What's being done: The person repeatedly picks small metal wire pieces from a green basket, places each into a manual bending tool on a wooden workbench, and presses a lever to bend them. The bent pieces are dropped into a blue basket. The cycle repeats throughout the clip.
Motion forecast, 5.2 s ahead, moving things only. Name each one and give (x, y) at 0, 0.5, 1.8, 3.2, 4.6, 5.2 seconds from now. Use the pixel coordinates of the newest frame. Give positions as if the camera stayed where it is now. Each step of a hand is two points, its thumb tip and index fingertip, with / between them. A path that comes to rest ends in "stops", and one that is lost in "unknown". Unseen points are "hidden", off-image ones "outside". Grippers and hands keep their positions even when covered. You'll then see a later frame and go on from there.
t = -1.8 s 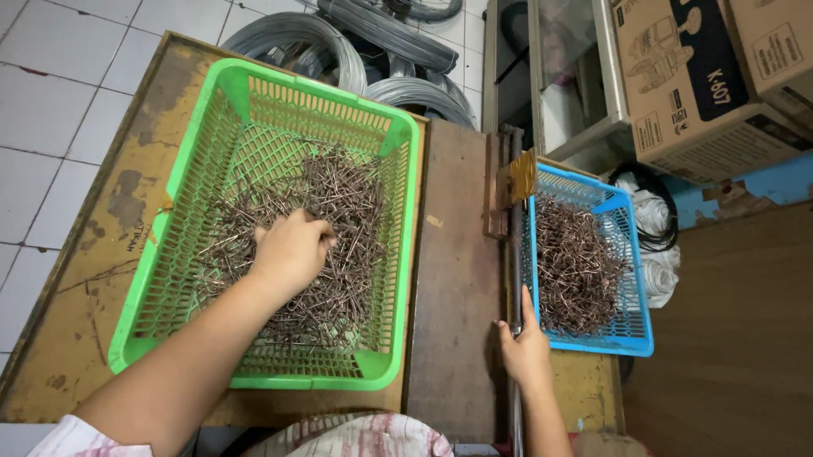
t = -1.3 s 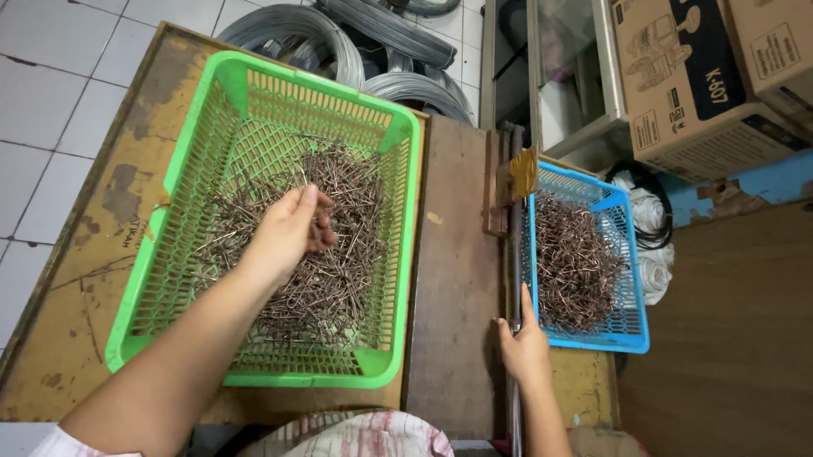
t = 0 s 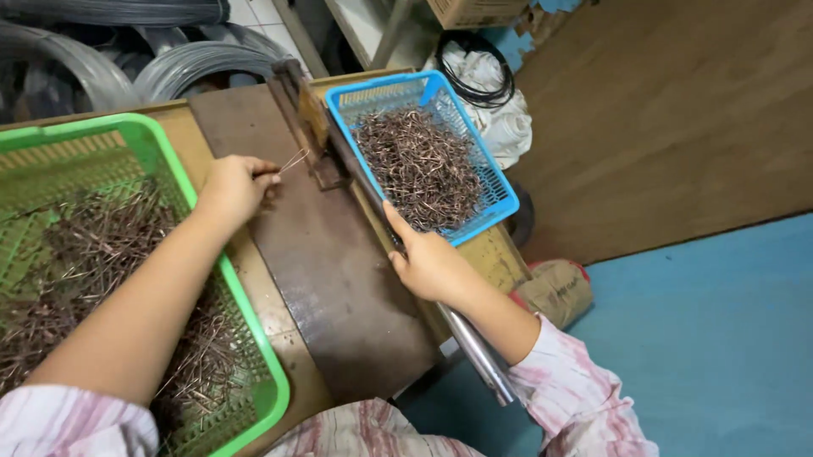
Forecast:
long metal lever of the bending tool: (401, 248) (408, 237) (396, 237) (392, 234) (387, 235) (383, 231)
small bunch of copper-colored wire pieces: (292, 161) (309, 146) (328, 142) (321, 142) hidden hidden
left hand: (278, 188)/(281, 177) (291, 161)/(297, 151) (314, 153)/(320, 144) (435, 211)/(434, 186) (433, 221)/(426, 203) (356, 175)/(351, 163)
right hand: (396, 261)/(386, 208) (405, 260)/(396, 206) (393, 266)/(387, 215) (385, 267)/(402, 253) (388, 272)/(399, 263) (383, 271)/(394, 227)

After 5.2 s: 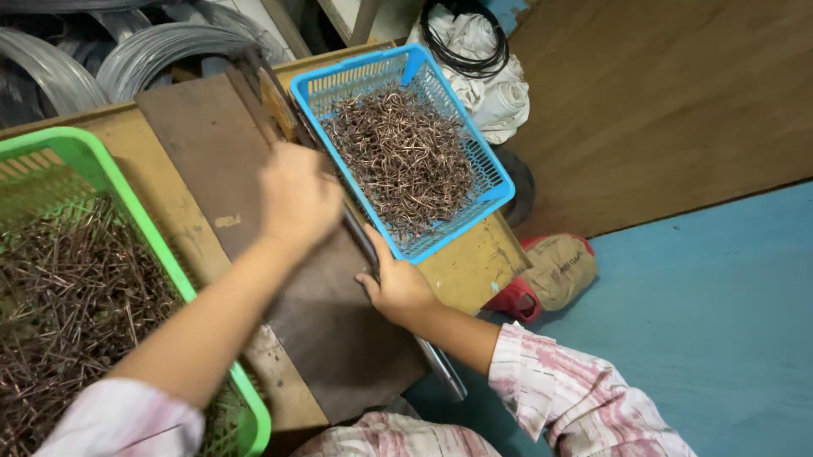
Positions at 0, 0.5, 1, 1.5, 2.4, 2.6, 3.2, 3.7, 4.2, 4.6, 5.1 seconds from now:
long metal lever of the bending tool: (360, 236) (359, 236) (373, 243) (379, 235) (360, 238) (361, 238) (364, 240) (363, 240) (358, 232) (363, 241) (360, 224)
small bunch of copper-colored wire pieces: hidden (277, 146) (283, 150) (310, 180) (344, 194) (346, 192) (320, 241) hidden hidden hidden hidden
left hand: (326, 177)/(319, 165) (268, 150)/(262, 147) (272, 155)/(270, 150) (296, 210)/(294, 205) (349, 233)/(342, 217) (349, 234)/(342, 218) (294, 262)/(282, 256) (328, 173)/(232, 95) (316, 285)/(277, 206) (208, 318)/(125, 269) (179, 305)/(108, 262)
right hand: (362, 280)/(372, 231) (364, 284)/(364, 228) (372, 279)/(368, 217) (382, 274)/(375, 204) (374, 284)/(369, 231) (373, 282)/(370, 231) (375, 284)/(370, 232) (376, 283)/(376, 231) (372, 280)/(369, 226) (371, 277)/(366, 223) (374, 264)/(367, 212)

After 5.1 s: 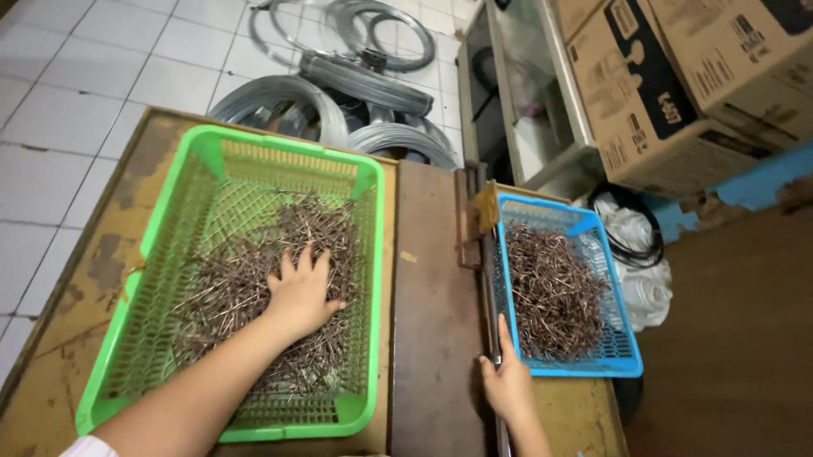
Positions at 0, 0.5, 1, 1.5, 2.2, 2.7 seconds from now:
left hand: (340, 305)/(324, 251) (324, 284)/(325, 273) (327, 275)/(330, 265) (331, 279)/(335, 270) (319, 251)/(325, 236) (321, 289)/(322, 294)

